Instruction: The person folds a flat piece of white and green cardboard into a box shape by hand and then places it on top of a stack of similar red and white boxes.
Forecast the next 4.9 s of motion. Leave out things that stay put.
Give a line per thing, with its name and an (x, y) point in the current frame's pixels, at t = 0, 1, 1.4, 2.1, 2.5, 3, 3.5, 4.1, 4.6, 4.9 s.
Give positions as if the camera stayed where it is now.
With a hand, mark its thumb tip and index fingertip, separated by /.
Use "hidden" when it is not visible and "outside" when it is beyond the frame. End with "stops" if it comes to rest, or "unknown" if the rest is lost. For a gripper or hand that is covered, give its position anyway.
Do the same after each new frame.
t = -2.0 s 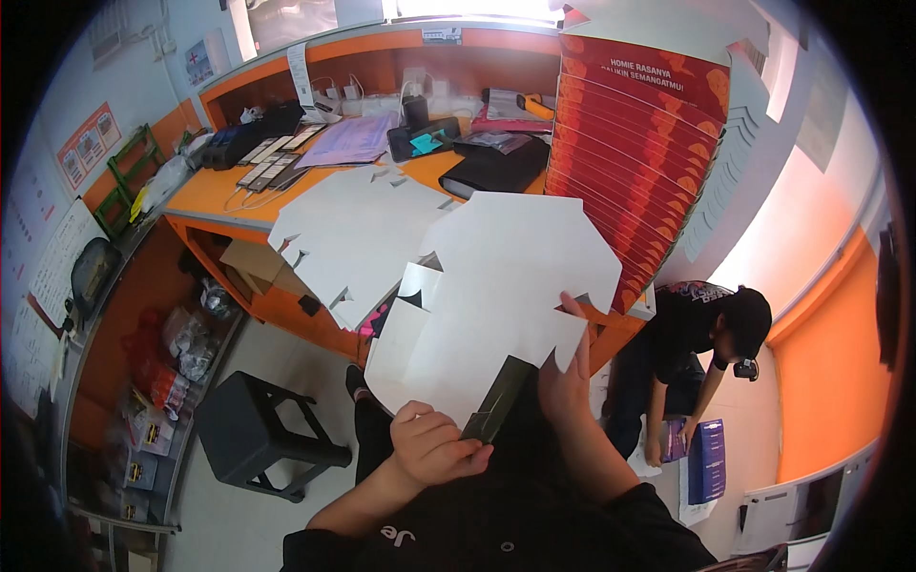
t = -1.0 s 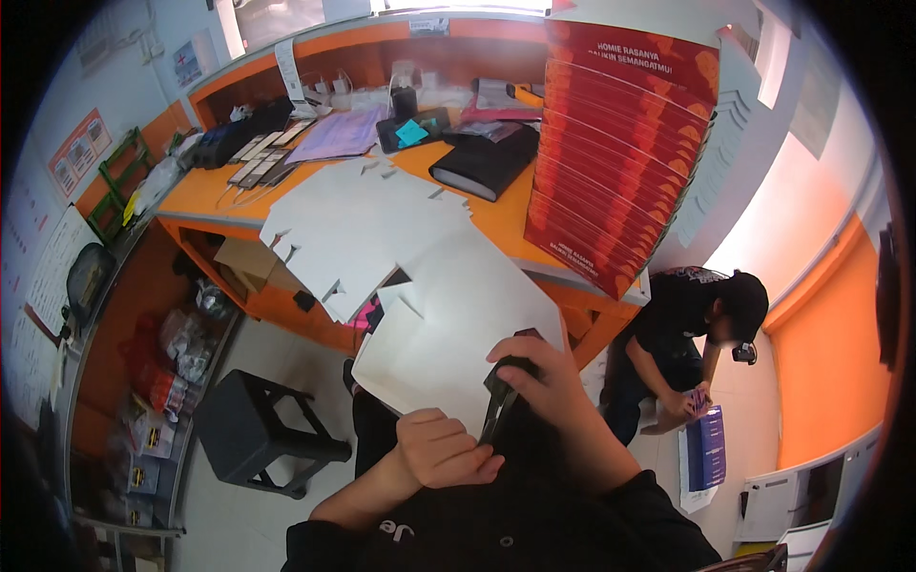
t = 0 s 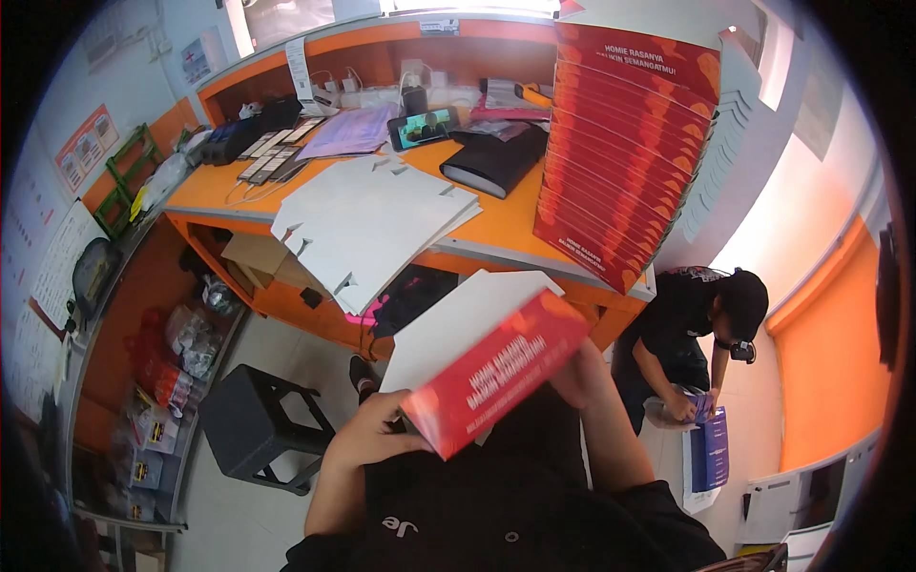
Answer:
red, green and white cardboard food box: (484, 357) (429, 366) (405, 374) (415, 365) (431, 368) (437, 362) (438, 362) (446, 369) (426, 365) (434, 370)
left hand: (430, 446)/(434, 396) (435, 413)/(436, 355) (431, 412)/(421, 354) (398, 386)/(400, 331) (397, 389)/(414, 334) (416, 381)/(424, 331) (433, 388)/(429, 339) (446, 390)/(437, 340) (447, 391)/(436, 343) (444, 404)/(430, 349)
right hand: (572, 319)/(538, 311) (483, 378)/(475, 388) (475, 433)/(454, 410) (473, 416)/(456, 387) (500, 413)/(476, 395) (498, 396)/(477, 364) (500, 402)/(475, 373) (511, 404)/(489, 374) (486, 414)/(466, 377) (492, 416)/(487, 383)

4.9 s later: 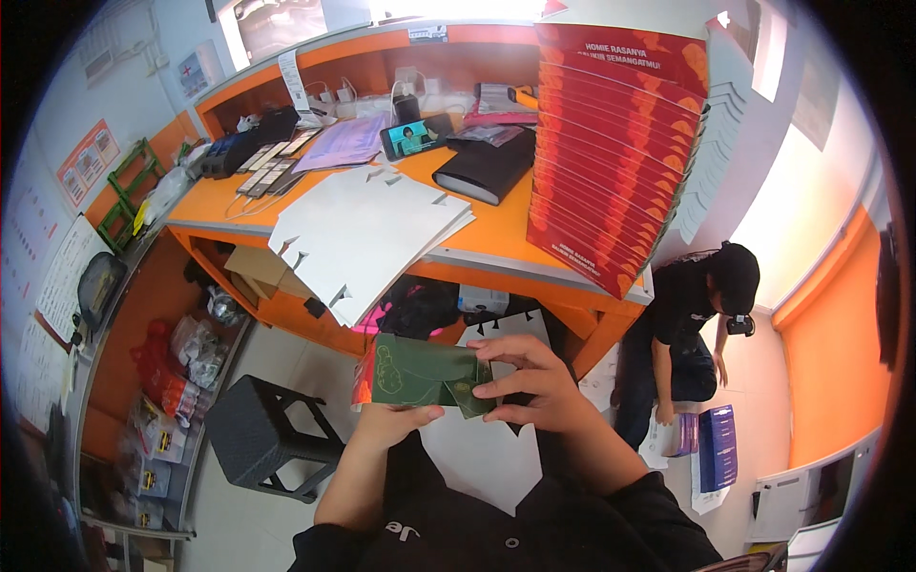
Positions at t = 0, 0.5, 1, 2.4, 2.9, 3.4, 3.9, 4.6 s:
red, green and white cardboard food box: (426, 380) (446, 366) (451, 362) (211, 389) (306, 410) (167, 373) (430, 383) (621, 315)
left hand: (438, 414)/(424, 359) (421, 371)/(435, 353) (420, 364)/(452, 371) (205, 448)/(176, 438) (318, 445)/(300, 434) (157, 462)/(151, 425) (344, 429)/(353, 370) (547, 319)/(538, 280)
right hand: (485, 426)/(477, 394) (491, 411)/(486, 390) (487, 400)/(481, 377) (477, 391)/(460, 384) (458, 395)/(444, 393) (475, 407)/(460, 398) (481, 399)/(490, 343) (680, 360)/(700, 320)

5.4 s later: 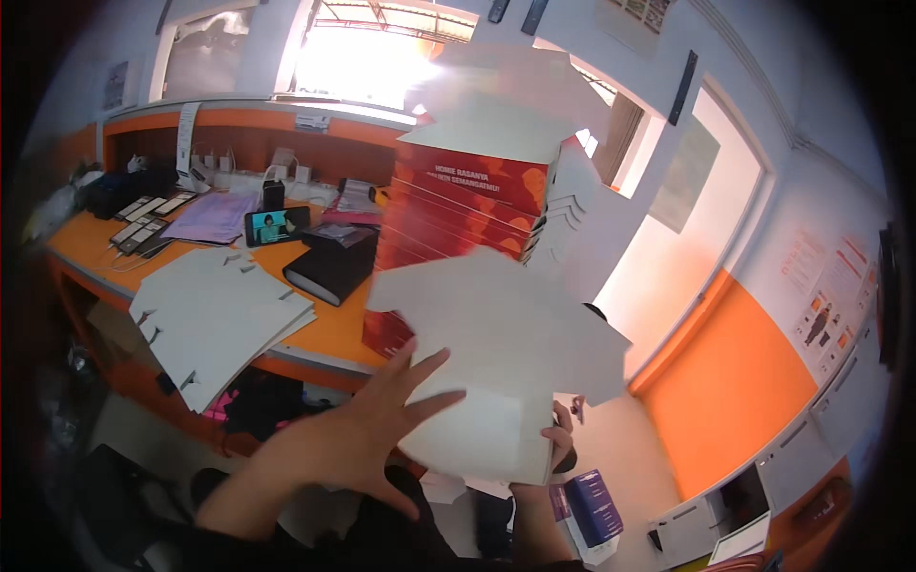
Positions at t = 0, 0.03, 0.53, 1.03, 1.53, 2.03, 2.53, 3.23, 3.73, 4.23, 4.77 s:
red, green and white cardboard food box: (494, 379) (480, 379) (240, 283) (220, 287) stops
red, green and white cardboard food box: (475, 152) (475, 152) (475, 152) (474, 153) (484, 139) (489, 156) (510, 167) (504, 172) (503, 179) (509, 185) (511, 159)
tall stack of nested red boxes: (451, 232) (451, 232) (451, 232) (451, 232) (476, 286) (461, 279) (480, 307) (460, 319) stops
left hand: (416, 487)/(453, 387) (409, 489)/(440, 404) (220, 352)/(206, 335) (337, 297)/(335, 254) (510, 245)/(499, 203) (424, 181)/(388, 128) (459, 237)/(419, 158) (462, 253)/(435, 199) (461, 259)/(433, 205) (440, 219)/(428, 196) (446, 217)/(434, 205)
right hand: (503, 484)/(546, 427) (486, 499)/(533, 424) (555, 225)/(573, 190) (530, 187)/(539, 166) (506, 189)/(518, 166) (535, 193)/(545, 202) (566, 184)/(565, 159) (466, 180)/(450, 171) (474, 192)/(461, 185) (465, 185)/(453, 165) (499, 176)/(501, 150)

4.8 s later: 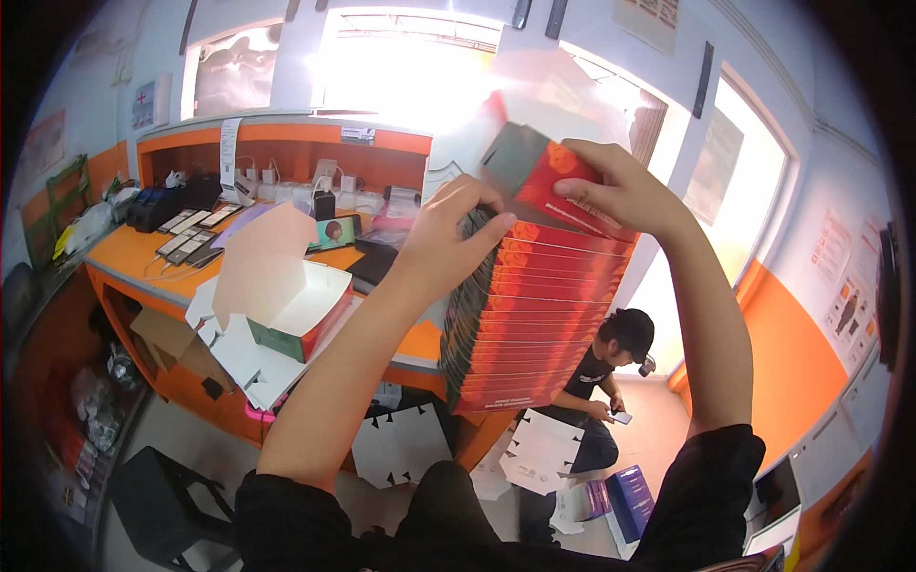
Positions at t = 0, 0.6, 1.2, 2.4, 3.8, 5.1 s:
red, green and white cardboard food box: (558, 169) (559, 184) (561, 206) (568, 215) (585, 227) (564, 209)
tall stack of nested red boxes: (530, 315) (533, 317) (531, 327) (532, 327) (548, 334) (541, 329)
left hand: (506, 222)/(494, 212) (505, 217)/(492, 207) (480, 201)/(459, 165) (479, 170)/(453, 183) (479, 226)/(501, 208) (566, 253)/(488, 168)
right hand: (550, 185)/(549, 161) (543, 196)/(542, 174) (524, 214)/(520, 211) (522, 158)/(501, 172) (553, 164)/(525, 173) (521, 207)/(503, 166)

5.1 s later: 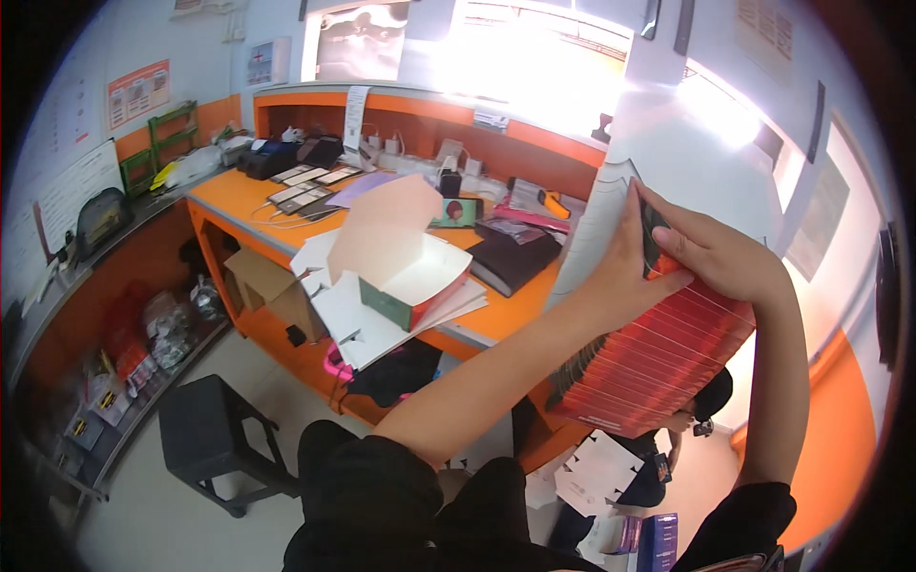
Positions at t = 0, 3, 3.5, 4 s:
tall stack of nested red boxes: (647, 350) (615, 280) stops
left hand: (687, 280)/(628, 179) (215, 367)/(217, 365) (205, 429)/(209, 434) (185, 237)/(185, 239)

